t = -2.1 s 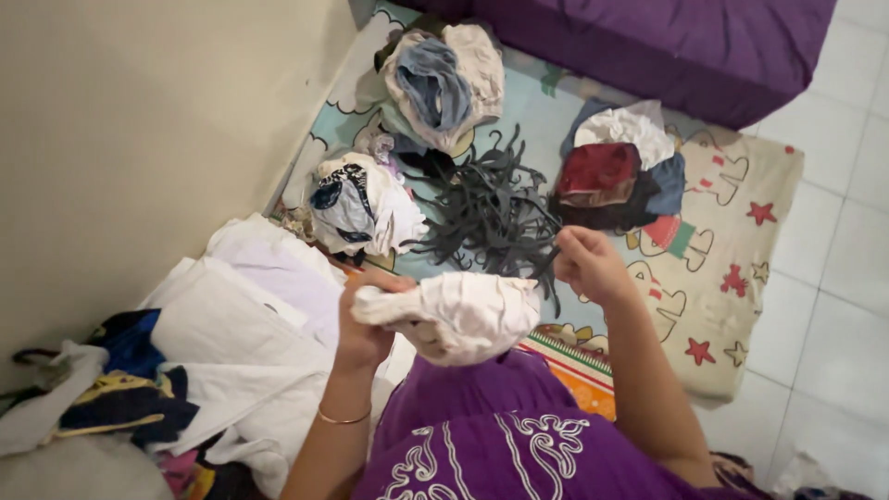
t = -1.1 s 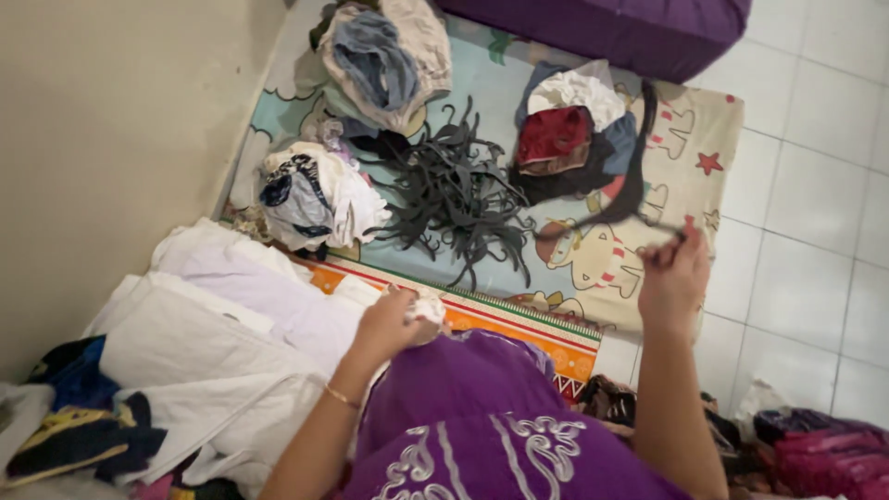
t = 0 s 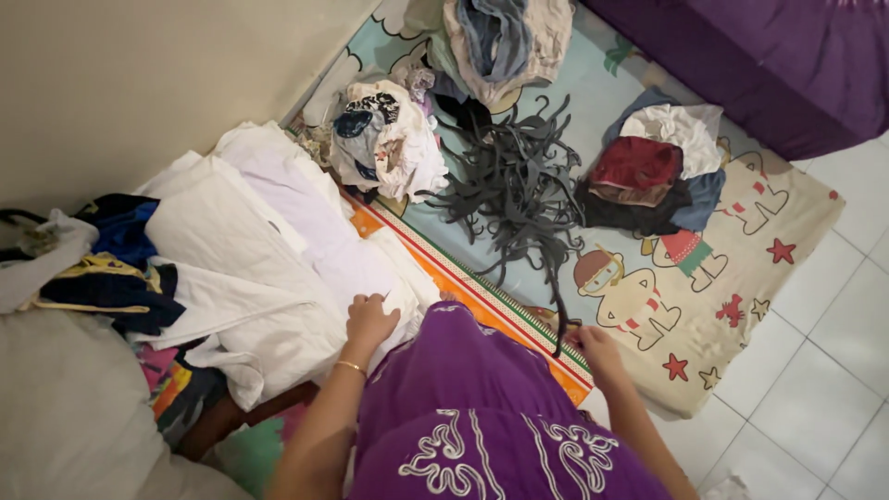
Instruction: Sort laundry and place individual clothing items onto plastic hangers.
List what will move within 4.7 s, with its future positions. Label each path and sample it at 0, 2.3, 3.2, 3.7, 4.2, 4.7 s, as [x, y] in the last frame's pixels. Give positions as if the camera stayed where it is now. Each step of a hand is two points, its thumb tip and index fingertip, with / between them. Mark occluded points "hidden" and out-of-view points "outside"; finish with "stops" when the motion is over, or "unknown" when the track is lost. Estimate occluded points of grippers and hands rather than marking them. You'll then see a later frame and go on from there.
black plastic hanger: hidden [73, 353] [29, 415] outside [281, 309] [499, 200]
pale yellow garment: [94, 274] [28, 213] [90, 188] [129, 278] [114, 256] [114, 256]
navy underwear: [114, 299] [114, 299] [155, 241] [181, 316] stops
bright yellow top with blue straps: hidden hidden hidden [199, 260] [156, 231] [156, 231]
left hand: [401, 311]/[383, 297] [235, 439]/[212, 441] [6, 477]/[12, 483] outside [193, 365]/[189, 368] [321, 279]/[310, 265]
right hand: [583, 324]/[570, 333] [136, 220]/[137, 193] [210, 194]/[209, 198] [253, 294]/[244, 284] [320, 231]/[329, 208] [490, 234]/[487, 216]

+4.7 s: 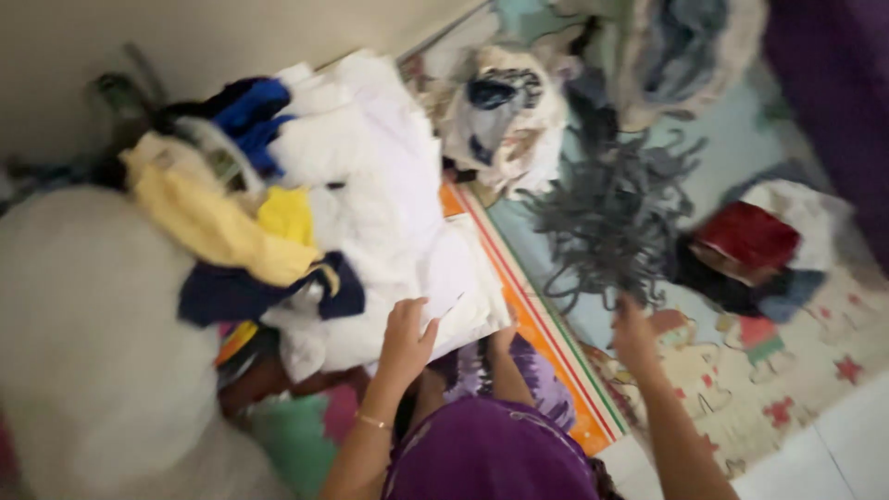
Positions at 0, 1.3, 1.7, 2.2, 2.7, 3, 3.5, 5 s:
navy underwear: [257, 292] [285, 288] [298, 317] [320, 306] [313, 263] [309, 266] [408, 311] [567, 325]
black plastic hanger: hidden [322, 196] [322, 196] [322, 205] [282, 170] [259, 168] [409, 288] [626, 406]
left hand: [433, 321]/[424, 300] [262, 302]/[267, 309] [288, 360]/[293, 355] [307, 355]/[317, 361] [288, 332]/[290, 325] [282, 354]/[272, 347] [355, 466]/[338, 440] [602, 315]/[612, 320]
right hand: [612, 317]/[614, 295] [428, 355]/[426, 341] [401, 334]/[401, 326] [245, 252]/[224, 237] [245, 206]/[240, 193] [210, 205]/[207, 192] [378, 273]/[382, 295] outside

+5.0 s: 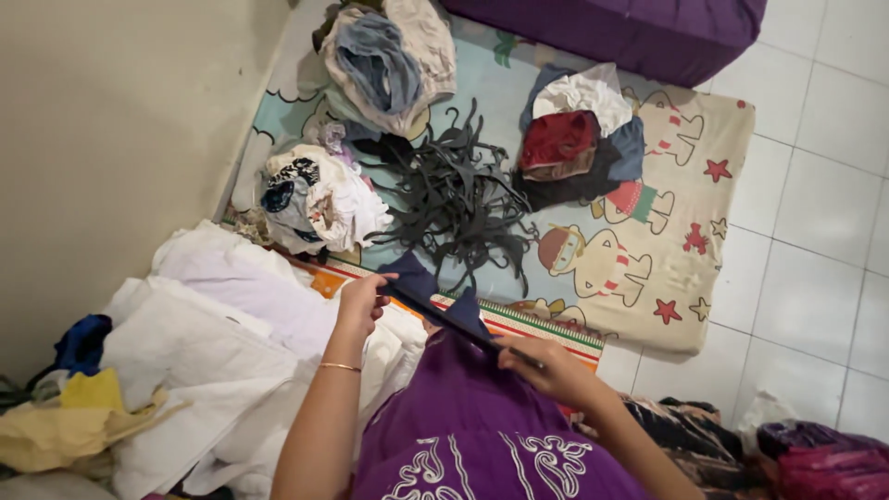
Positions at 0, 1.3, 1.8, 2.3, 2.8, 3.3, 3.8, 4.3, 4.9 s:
navy underwear: [433, 294] [388, 273] [301, 220] [323, 279] [323, 279] [323, 279] [323, 279] [313, 262] [269, 204]
black plastic hanger: [451, 322] [583, 237] [577, 273] [500, 256] hidden hidden hidden hidden hidden
left hand: [381, 277]/[393, 274] [332, 244]/[328, 239] [303, 266]/[286, 258] [333, 378]/[325, 371] [329, 402]/[320, 392] [319, 417]/[308, 409] [307, 367]/[296, 365] [313, 330]/[307, 327] [298, 358]/[286, 355]
right hand: [504, 364]/[493, 344] [631, 251]/[613, 248] [610, 277]/[601, 277] [520, 257]/[514, 259] [497, 237]/[500, 240] [420, 274]/[420, 270] [332, 291]/[324, 285] [313, 238]/[318, 241] [233, 218]/[231, 205]

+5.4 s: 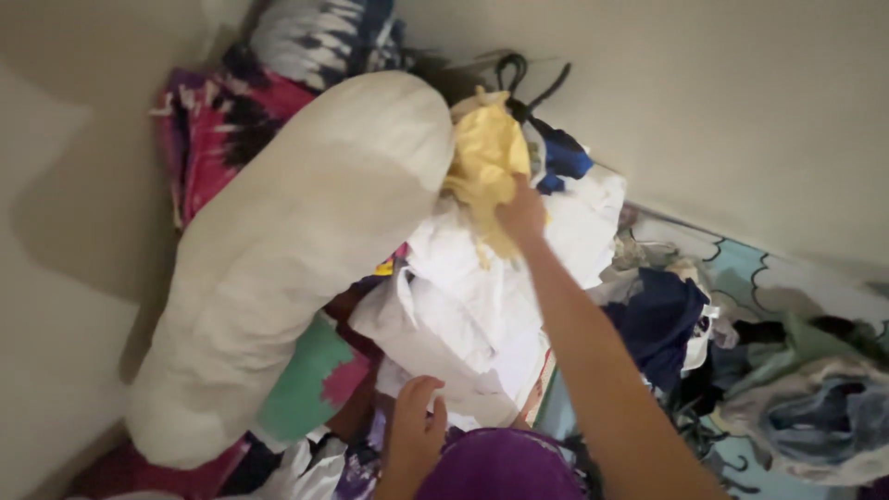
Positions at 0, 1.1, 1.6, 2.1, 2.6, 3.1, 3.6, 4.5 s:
pale yellow garment: [486, 160] [487, 329] [493, 334] stops
pale green floral garment: hidden [455, 253] [455, 253] [455, 253] [455, 253] [469, 227] [625, 276] [668, 299]
black plastic hanger: hidden [511, 232] [517, 227] [608, 330] [584, 475] hidden hidden hidden
bright yellow top with blue straps: hidden [519, 317] [533, 347] stops
left hand: [440, 403]/[440, 383] [427, 413]/[427, 398] [429, 410]/[430, 397] [443, 394]/[445, 381] [457, 405]/[460, 392] [438, 391]/[439, 380] [429, 385]/[430, 373] [454, 385]/[454, 372]
right hand: [500, 208]/[516, 168] [487, 352]/[487, 344] [540, 254]/[543, 213] [598, 378]/[600, 368] [591, 496]/outside [471, 302]/[470, 284] [687, 301]/[666, 286] [656, 339]/[651, 340]

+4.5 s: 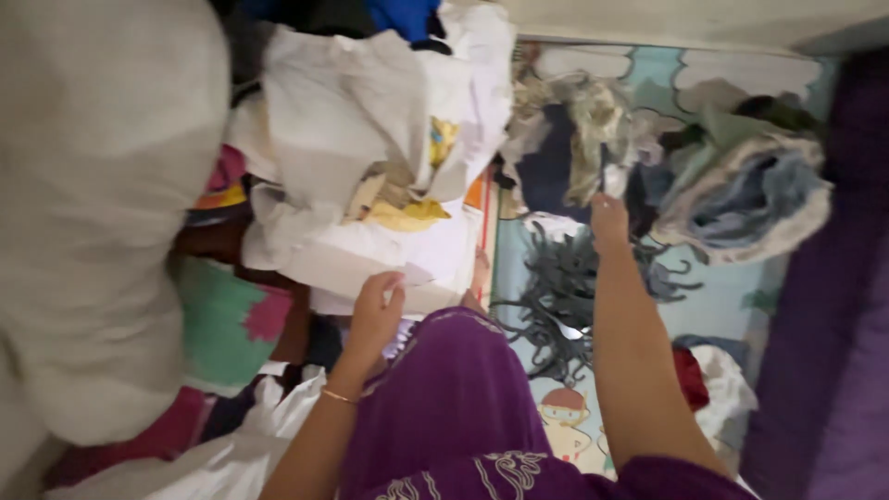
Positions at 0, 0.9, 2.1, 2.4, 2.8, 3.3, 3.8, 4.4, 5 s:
small white garment: [340, 118] [382, 95] [436, 113] [423, 108] [434, 113] [457, 150] [470, 297] [578, 341] [633, 171]
black plastic hanger: hidden outside [391, 23] [372, 37] [370, 52] [514, 167] [509, 312] outside [709, 495]
royal blue garment: [403, 14] [403, 14] [403, 14] outside outside outside stops
left hand: [399, 287]/[397, 275] [369, 299]/[367, 288] [348, 24]/outside outside outside [387, 118]/[383, 88] [490, 266]/[513, 226] [605, 301]/[597, 301] [644, 246]/[657, 231]
right hand: [600, 180]/[598, 183] [407, 16]/[421, 2] [414, 17]/outside [405, 30]/outside [391, 39]/[382, 13] [516, 181]/[509, 152] [495, 349]/[502, 320] outside [690, 491]/[681, 477]

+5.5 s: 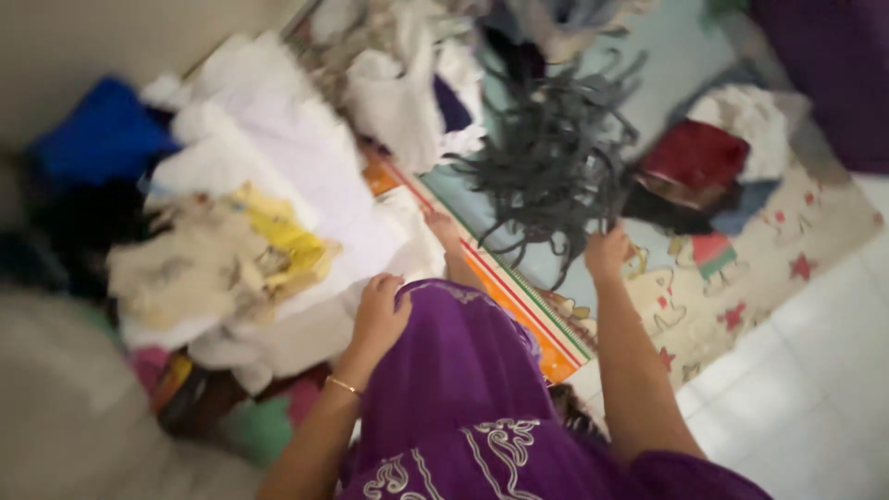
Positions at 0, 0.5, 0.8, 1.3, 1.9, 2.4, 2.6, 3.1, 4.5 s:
cream printed garment: [195, 261] [195, 261] [231, 255] [234, 229] [260, 238] [261, 247] [260, 252] [220, 255] [496, 282]
black plastic hanger: hidden [149, 208] [148, 218] [161, 169] [188, 188] [169, 212] [180, 227] [273, 246] [734, 341]
black garment: [94, 211] [94, 211] [94, 211] [94, 211] [174, 153] [194, 131] [189, 105] [163, 133] [163, 133]
left hand: [406, 294]/[401, 281] [336, 329]/[322, 317] [303, 389]/[288, 381] [257, 377]/[245, 367] [147, 160]/[119, 155] [118, 108]/[120, 100] [110, 104]/[100, 95] [175, 300]/[69, 306] [520, 282]/[512, 281]
right hand: [592, 236]/[603, 229] [335, 197]/[323, 176] [173, 215]/[144, 193] [187, 172]/[174, 154] [213, 184]/[190, 167] [203, 213]/[175, 196] [202, 227]/[179, 213] [299, 266]/[303, 266] [745, 335]/[738, 320]

